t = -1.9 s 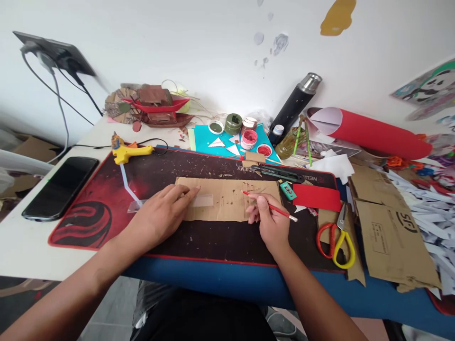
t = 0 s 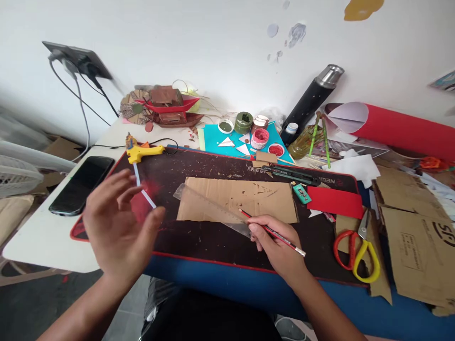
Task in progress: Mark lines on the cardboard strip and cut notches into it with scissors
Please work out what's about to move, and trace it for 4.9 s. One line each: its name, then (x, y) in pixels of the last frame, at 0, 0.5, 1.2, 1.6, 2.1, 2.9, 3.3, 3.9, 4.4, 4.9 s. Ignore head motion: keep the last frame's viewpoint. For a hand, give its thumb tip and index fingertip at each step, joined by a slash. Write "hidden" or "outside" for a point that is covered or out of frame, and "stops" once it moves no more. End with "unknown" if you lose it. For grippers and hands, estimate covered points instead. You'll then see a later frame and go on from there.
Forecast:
red pencil: (273, 233) (269, 242) (267, 229) (260, 227) (261, 225) stops
clear plastic ruler: (215, 211) (213, 233) (219, 224) (219, 221) stops
left hand: (166, 205)/(147, 180) (178, 242)/(201, 234) (189, 232)/(198, 223) (188, 229)/(198, 221) (192, 232)/(201, 222) (189, 230)/(200, 221) stops
right hand: (250, 222)/(245, 226) (245, 232)/(238, 236) (252, 223)/(248, 216) (243, 229)/(243, 216) (246, 224)/(244, 214) stops

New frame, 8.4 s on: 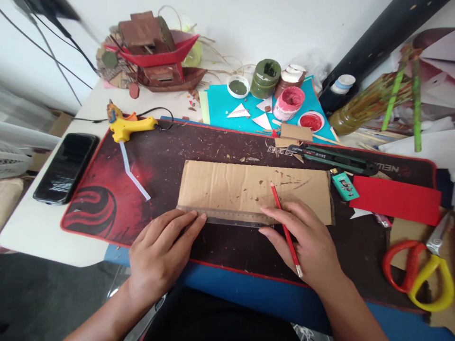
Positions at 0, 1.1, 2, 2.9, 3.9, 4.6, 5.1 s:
red pencil: (286, 229) (286, 228) (286, 229) (286, 228) (287, 229) (302, 235) (293, 215)
right hand: (263, 225)/(261, 211) (263, 224)/(262, 210) (263, 223)/(261, 210) (263, 223)/(260, 210) (264, 223)/(261, 211) (272, 220)/(261, 217) (272, 196)/(248, 218)

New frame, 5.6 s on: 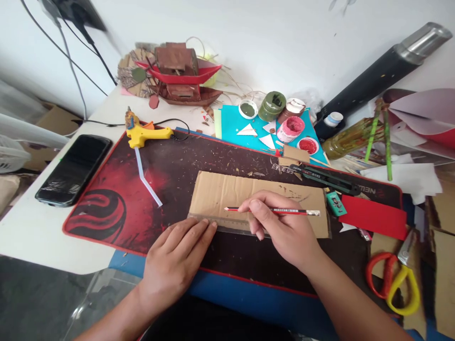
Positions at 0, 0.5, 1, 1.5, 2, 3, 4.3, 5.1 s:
red pencil: (273, 210) (236, 208) (222, 206) (220, 208) (235, 211) (283, 218) (312, 216) (303, 216)
clear plastic ruler: (232, 225) (216, 221) (212, 222) (213, 223) (223, 224) (231, 225) (233, 226) (262, 254)
left hand: (202, 239)/(214, 226) (203, 240)/(214, 226) (203, 239)/(215, 224) (202, 239)/(214, 226) (202, 239)/(214, 225) (201, 237)/(214, 224) (199, 233)/(214, 224) (224, 254)/(238, 246)
right hand: (248, 198)/(239, 215) (212, 197)/(209, 220) (198, 198)/(197, 218) (196, 199)/(196, 219) (213, 199)/(213, 222) (260, 204)/(256, 227) (310, 201)/(290, 215) (298, 198)/(277, 215)

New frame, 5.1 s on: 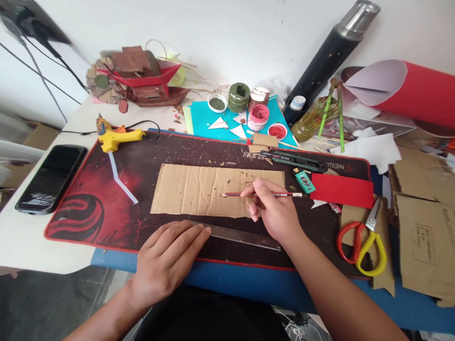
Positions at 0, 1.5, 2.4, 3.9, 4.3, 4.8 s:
red pencil: (262, 194) (303, 197) stops
clear plastic ruler: (232, 235) (242, 219) (243, 216) (246, 222) stops
left hand: (196, 239)/(209, 230) (212, 226)/(225, 217) (212, 225)/(224, 216) (216, 230)/(227, 223) (216, 231)/(228, 222) (211, 227)/(224, 221)
right hand: (254, 178)/(243, 197) (295, 181)/(280, 193) stops

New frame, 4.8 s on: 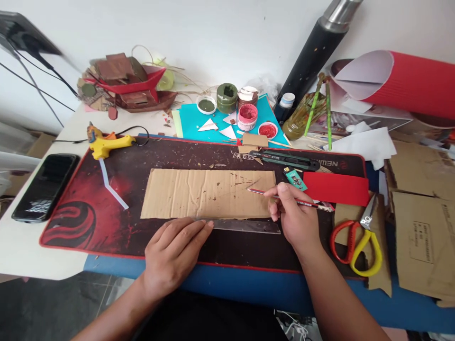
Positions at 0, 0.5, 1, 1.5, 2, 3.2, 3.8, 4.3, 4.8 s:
clear plastic ruler: (235, 225) (232, 218) stops

